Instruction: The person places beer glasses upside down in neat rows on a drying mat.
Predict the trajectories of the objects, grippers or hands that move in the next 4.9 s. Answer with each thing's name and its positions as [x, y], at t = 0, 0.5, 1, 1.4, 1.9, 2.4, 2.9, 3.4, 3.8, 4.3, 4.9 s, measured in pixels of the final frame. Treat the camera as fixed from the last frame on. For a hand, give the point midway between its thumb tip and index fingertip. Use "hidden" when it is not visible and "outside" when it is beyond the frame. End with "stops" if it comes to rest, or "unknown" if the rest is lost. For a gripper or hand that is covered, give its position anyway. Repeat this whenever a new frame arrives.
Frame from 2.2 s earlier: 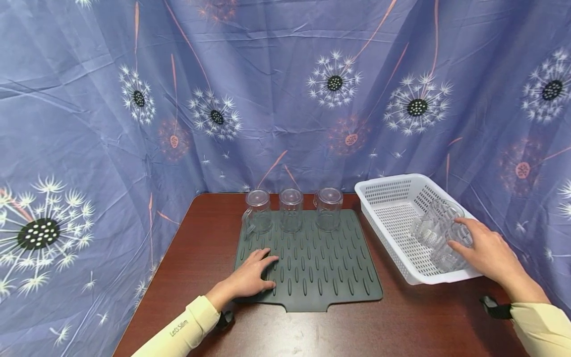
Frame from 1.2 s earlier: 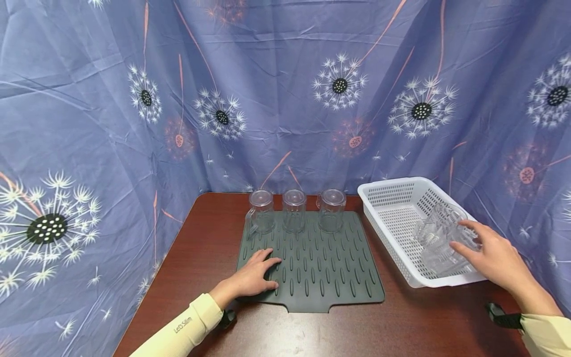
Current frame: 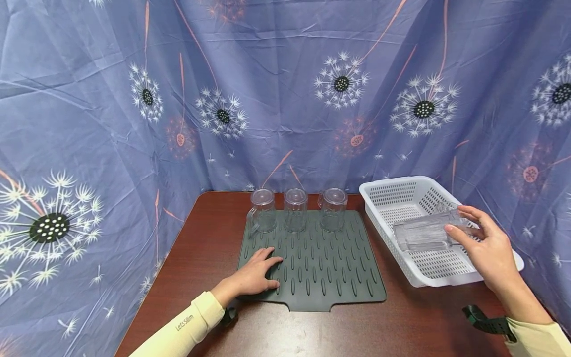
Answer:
clear ribbed beer mug: [427, 233] [408, 236] [382, 242] [365, 245] [346, 247] [333, 250] [326, 249] [320, 253] [316, 252] [312, 251] [302, 248]
right hand: [459, 217] [438, 220] [408, 227] [391, 230] [371, 230] [356, 233] [347, 234] [344, 237] [340, 239] [336, 238] [329, 240]

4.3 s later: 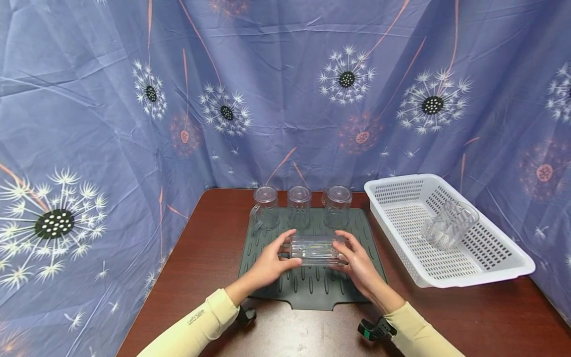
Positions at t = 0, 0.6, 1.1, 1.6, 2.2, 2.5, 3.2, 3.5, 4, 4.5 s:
clear ribbed beer mug: [315, 250] [304, 246] [290, 246] [272, 246] [263, 246] stops
left hand: [303, 245] [296, 241] [284, 238] [274, 234] [268, 234] [269, 235] [273, 236] [278, 235] [286, 236] [304, 245]
right hand: [340, 237] [333, 239] [345, 240] [351, 241] [356, 242] [358, 243] [360, 243] [363, 240] stops

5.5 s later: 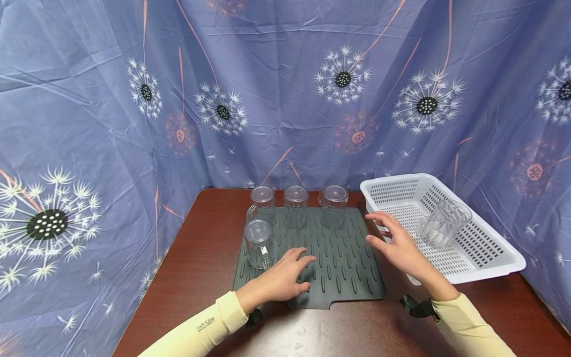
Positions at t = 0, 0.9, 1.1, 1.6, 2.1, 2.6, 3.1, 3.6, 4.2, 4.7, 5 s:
clear ribbed beer mug: [444, 224] [444, 224] [444, 224] [444, 224] [444, 224] [441, 223] [439, 224] [438, 226] [439, 226] [436, 224] [432, 218]
left hand: [318, 272] [314, 285] stops
right hand: [371, 227] [394, 212] [401, 209] [419, 202] [431, 197] [439, 196] [442, 204] [444, 211] [446, 210] [447, 207] [447, 202]

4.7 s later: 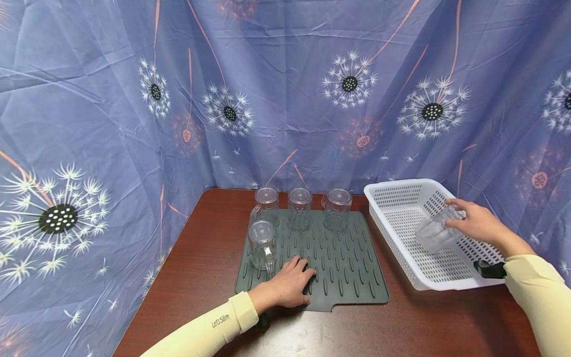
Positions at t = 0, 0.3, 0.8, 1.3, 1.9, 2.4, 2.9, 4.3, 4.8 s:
clear ribbed beer mug: [441, 229] [436, 223] [431, 213] [420, 210] [404, 217] [386, 228] [365, 238] [341, 250] [334, 248]
left hand: [318, 288] [318, 289] [319, 289] [321, 288] [322, 284] [322, 276] [319, 272] [330, 246] [328, 242]
right hand: [451, 212] [451, 207] [451, 199] [446, 196] [429, 207] [410, 217] [387, 227] [365, 242] [358, 248]

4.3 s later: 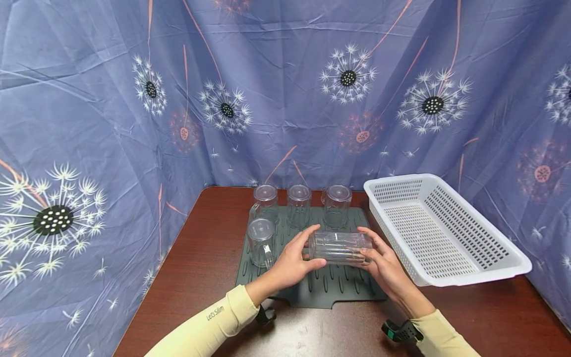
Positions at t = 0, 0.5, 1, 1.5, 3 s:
clear ribbed beer mug: [340, 248] [333, 246] [320, 238] [312, 235] [313, 236]
left hand: [329, 243] [327, 240] [320, 231] [315, 224] [321, 224]

